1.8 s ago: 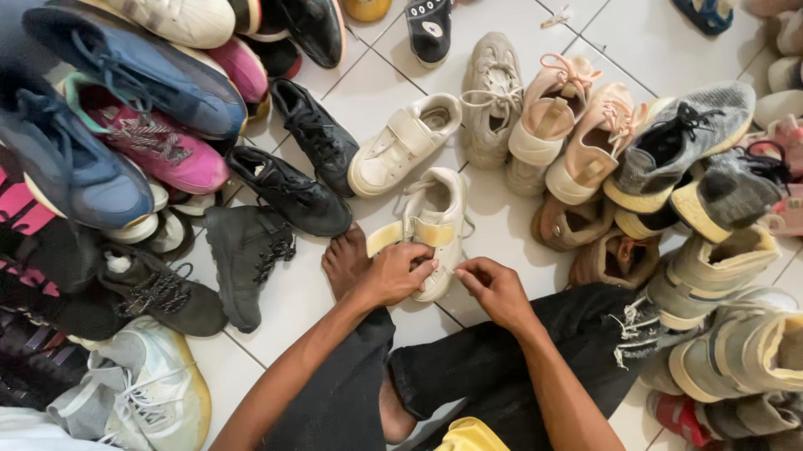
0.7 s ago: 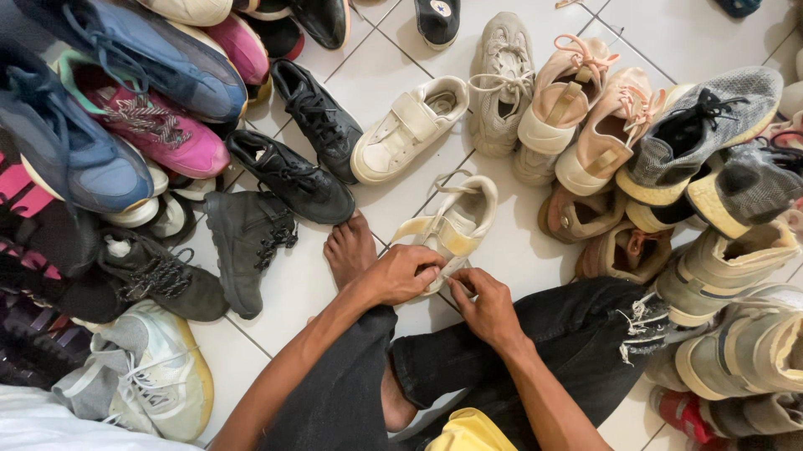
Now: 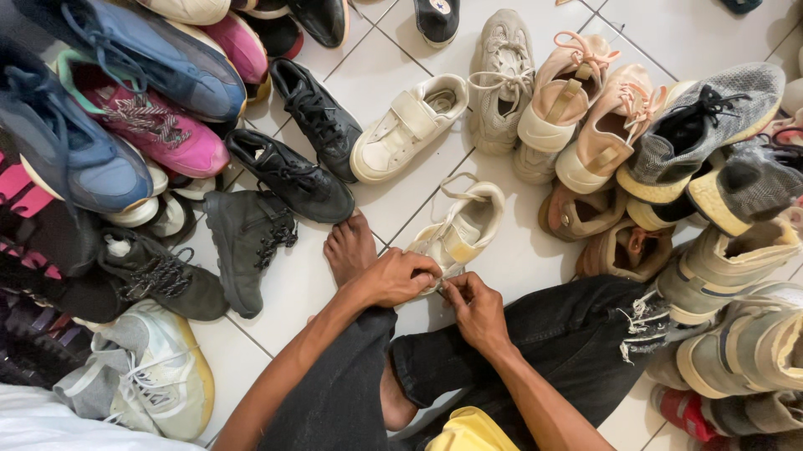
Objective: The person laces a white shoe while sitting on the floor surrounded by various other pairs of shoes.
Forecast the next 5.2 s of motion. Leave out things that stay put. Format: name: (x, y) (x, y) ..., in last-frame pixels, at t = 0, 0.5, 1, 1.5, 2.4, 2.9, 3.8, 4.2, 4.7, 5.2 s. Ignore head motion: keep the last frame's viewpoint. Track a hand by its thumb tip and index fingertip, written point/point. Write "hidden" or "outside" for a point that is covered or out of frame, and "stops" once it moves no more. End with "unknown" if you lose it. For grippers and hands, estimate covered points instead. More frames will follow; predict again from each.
white shoelace: (439, 268) (439, 266) (444, 270) (445, 269) (444, 272) (447, 267) (448, 264) (446, 260) (475, 280) (438, 259)
left hand: (431, 274)/(439, 281) (427, 277)/(439, 283) (436, 278)/(441, 277) (440, 277)/(441, 274) (435, 276)/(441, 273) (428, 266)/(430, 262) (434, 267)/(438, 255) (433, 257)/(436, 249) (419, 246)/(418, 249) (431, 261)/(430, 256)
right hand: (446, 285)/(446, 288) (444, 272)/(447, 286) (452, 275)/(455, 291) (451, 275)/(452, 289) (455, 274)/(455, 290) (458, 272)/(453, 287) (460, 265)/(457, 277) (458, 265)/(452, 268) (533, 297)/(535, 326) (454, 254)/(469, 268)

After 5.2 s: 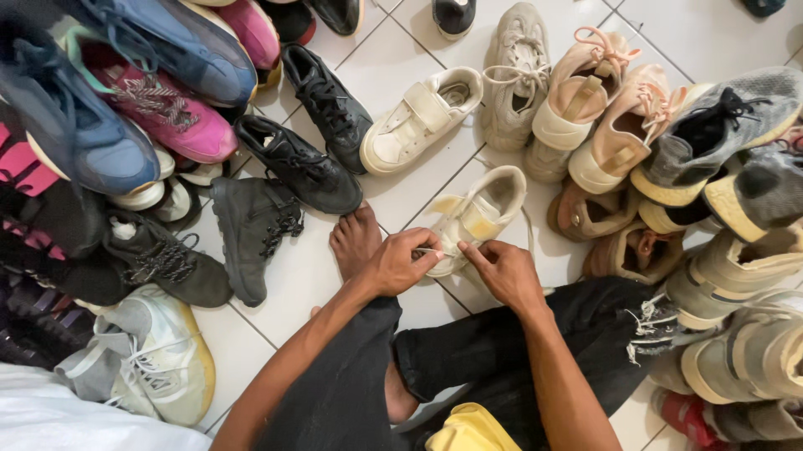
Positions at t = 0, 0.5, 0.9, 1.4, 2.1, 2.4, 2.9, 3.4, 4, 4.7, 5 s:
white shoelace: (445, 253) (451, 253) (460, 251) (453, 254) (446, 249) (445, 249) (449, 246) (454, 253) (445, 245) (449, 241) (471, 263)
left hand: (440, 254)/(438, 250) (437, 253)/(438, 247) (452, 259)/(448, 254) (443, 254)/(434, 253) (424, 235)/(420, 243) (417, 231)/(417, 241) (438, 250)/(442, 224) (442, 253)/(441, 248) (423, 233)/(421, 230) (423, 239)/(428, 219) (421, 231)/(429, 213)
right hand: (463, 249)/(476, 263) (467, 262)/(468, 260) (461, 250)/(465, 265) (467, 251)/(464, 268) (467, 254)/(464, 267) (462, 250)/(462, 267) (461, 251)/(463, 269) (457, 250)/(462, 271) (460, 251)/(463, 268) (457, 271)/(461, 282) (500, 298)/(495, 296)

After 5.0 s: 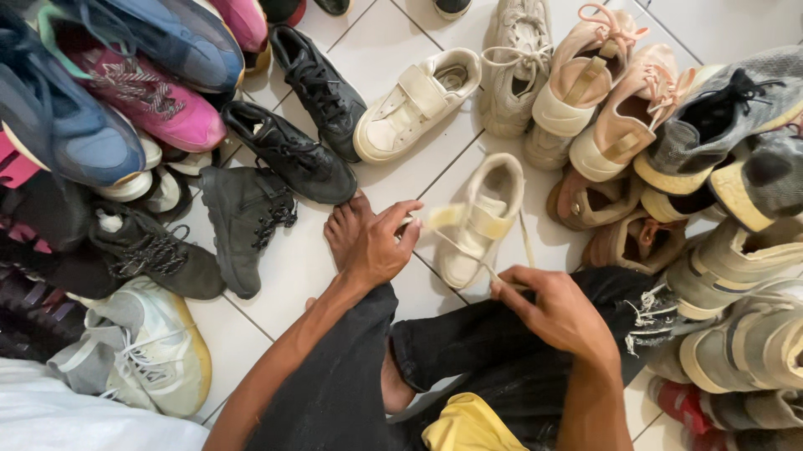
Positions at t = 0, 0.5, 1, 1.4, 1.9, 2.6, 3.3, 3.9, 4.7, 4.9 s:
white shoelace: (467, 254) (474, 258) (490, 269) (459, 259) (461, 261) (464, 260) (454, 255) (440, 247) (459, 262) (459, 261)
left hand: (416, 222)/(423, 203) (444, 256)/(445, 240) (437, 246)/(428, 256) (442, 246)/(435, 265) (456, 268)/(457, 256) (452, 257)/(450, 254) (434, 248)/(431, 251) (397, 224)/(398, 237) (411, 228)/(413, 236) (411, 231)/(414, 241)
right hand: (496, 290)/(491, 288) (505, 293)/(501, 307) (562, 294)/(568, 292) (481, 276)/(477, 258) (478, 268)/(470, 265) (477, 276)/(485, 278) (476, 260)/(482, 279) (475, 261)/(483, 279) (527, 277)/(524, 277) (544, 262)/(538, 253)

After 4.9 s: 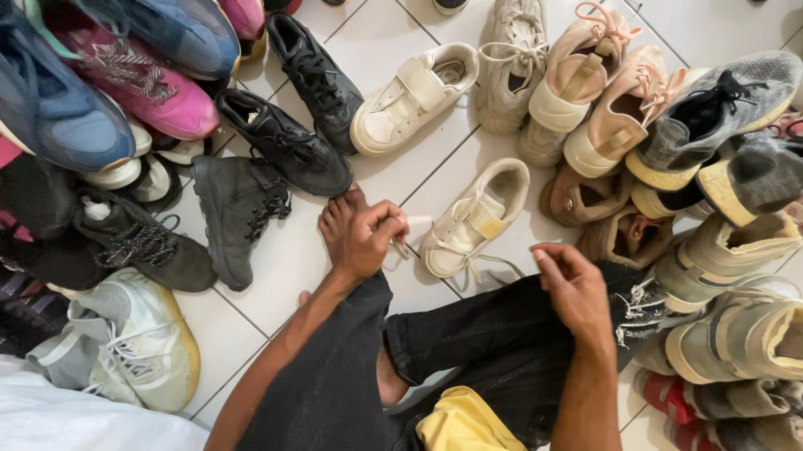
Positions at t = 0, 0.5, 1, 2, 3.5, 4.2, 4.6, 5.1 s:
white shoelace: (457, 253) (453, 276) (468, 264) (454, 265) (451, 235) (448, 238) stops
left hand: (410, 223)/(412, 233) (438, 270)/(431, 274) (440, 267)/(440, 272) (445, 270)/(447, 270) (444, 238)/(444, 242) (440, 238)/(439, 243) (437, 239)/(432, 242) (432, 243)/(433, 242)
right hand: (540, 255)/(535, 247) (466, 286)/(465, 280) (512, 273)/(514, 254) (452, 274)/(450, 265) (458, 246)/(461, 243) (452, 247)/(454, 245) (450, 245)/(451, 242) (453, 242)/(447, 248)

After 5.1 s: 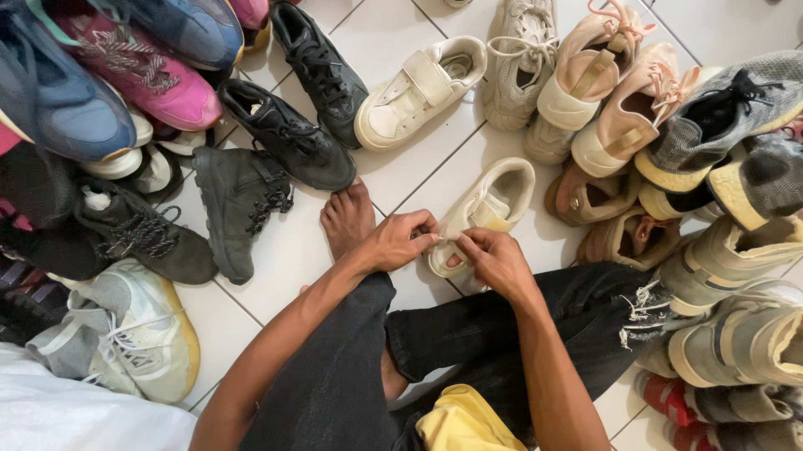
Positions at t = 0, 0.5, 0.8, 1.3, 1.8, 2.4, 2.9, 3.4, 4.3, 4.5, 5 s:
white shoelace: (449, 241) (441, 240) (439, 236) (437, 233) (431, 226) (442, 240) (432, 229) (431, 232) (433, 235) (433, 236) (445, 244)
left hand: (434, 240)/(435, 239) (430, 235)/(431, 237) (425, 228)/(425, 229) (445, 241)/(442, 226) (431, 225)/(432, 232) (443, 255)/(435, 241) (418, 213)/(414, 222) (438, 226)/(435, 216) (426, 232)/(423, 246) stops
right hand: (456, 239)/(450, 245) (455, 233)/(454, 246) (457, 233)/(461, 251) (457, 236)/(457, 250) (458, 238)/(456, 250) (458, 236)/(456, 247) (458, 237)/(454, 244) (461, 238)/(456, 246) (456, 241)/(459, 248) (457, 238)/(459, 251) (462, 282)/(474, 272)

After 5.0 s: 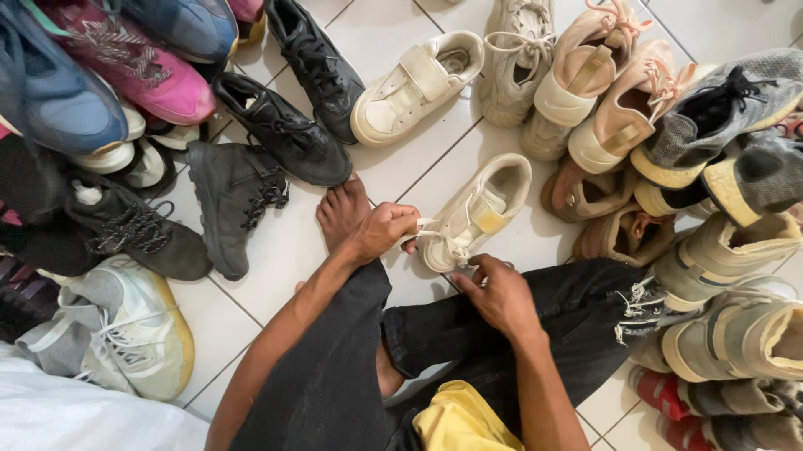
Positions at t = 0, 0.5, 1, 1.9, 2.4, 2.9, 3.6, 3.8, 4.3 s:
white shoelace: (442, 241) (460, 259) (443, 237) (442, 235) (431, 225) (429, 233) (444, 240) stops
left hand: (419, 226)/(416, 242) (419, 218)/(421, 220) (428, 230)/(433, 218) (425, 228)/(424, 229) (417, 216)/(421, 225) (429, 214)/(428, 222) (425, 232)/(424, 234) (424, 233)/(423, 235) (425, 224)/(429, 224)
right hand: (458, 279)/(470, 269) (505, 306)/(521, 288) (456, 256)/(453, 250) (456, 253)/(453, 257) (456, 251)/(452, 246) (462, 250)/(454, 237) (462, 261)/(468, 273) (462, 259)/(468, 275) (471, 260)/(463, 270)

